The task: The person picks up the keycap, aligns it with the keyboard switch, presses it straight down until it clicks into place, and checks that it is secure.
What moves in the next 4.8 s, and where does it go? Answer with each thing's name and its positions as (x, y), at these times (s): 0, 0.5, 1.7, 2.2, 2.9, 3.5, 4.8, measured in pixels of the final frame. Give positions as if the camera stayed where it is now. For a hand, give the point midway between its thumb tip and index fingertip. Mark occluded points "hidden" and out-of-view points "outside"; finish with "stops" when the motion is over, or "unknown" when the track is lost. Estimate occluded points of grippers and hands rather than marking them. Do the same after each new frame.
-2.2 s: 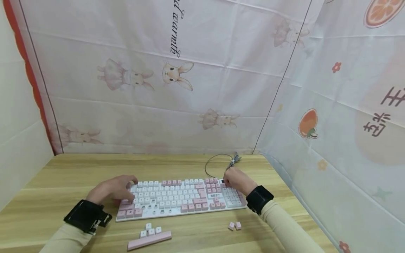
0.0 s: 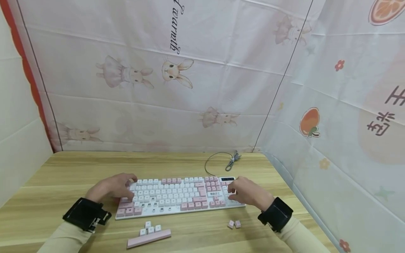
small pink keycap: (231, 224) (231, 224) (230, 223) (230, 222) (230, 221) (230, 220) (232, 210)
right hand: (226, 196) (227, 207) (224, 222) (226, 223) (225, 222) (224, 223) (226, 214)

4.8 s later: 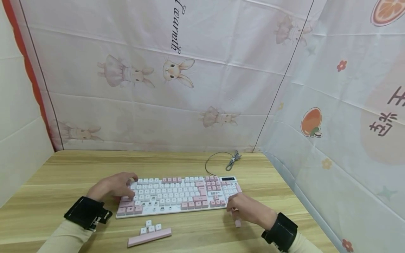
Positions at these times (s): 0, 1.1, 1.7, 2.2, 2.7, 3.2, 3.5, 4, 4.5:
small pink keycap: (232, 210) (235, 200) (238, 193) (237, 190) (237, 185) (236, 182) (235, 181) stops
right hand: (226, 213) (230, 204) (232, 195) (233, 192) (234, 186) (234, 184) (233, 183) (230, 182) (229, 182)

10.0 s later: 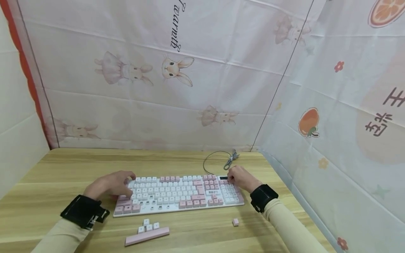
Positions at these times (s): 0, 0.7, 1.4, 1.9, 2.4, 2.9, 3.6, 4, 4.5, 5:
small pink keycap: (235, 222) (235, 222) (235, 222) (235, 222) (235, 222) (235, 223) (236, 224) (236, 224) (237, 218) (238, 205)
right hand: (229, 181) (228, 177) (233, 189) (231, 202) (230, 219) (230, 222) (230, 225) (231, 225) (232, 218) (233, 206)

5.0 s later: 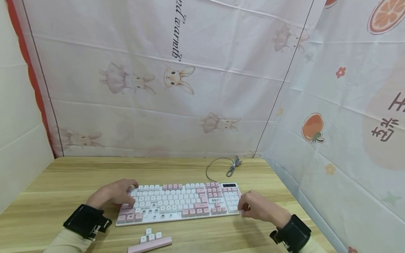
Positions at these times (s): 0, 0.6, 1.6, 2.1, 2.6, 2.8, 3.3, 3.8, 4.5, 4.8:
small pink keycap: (241, 212) (241, 203) (241, 190) (238, 187) stops
right hand: (236, 213) (237, 203) (236, 190) (233, 188) stops

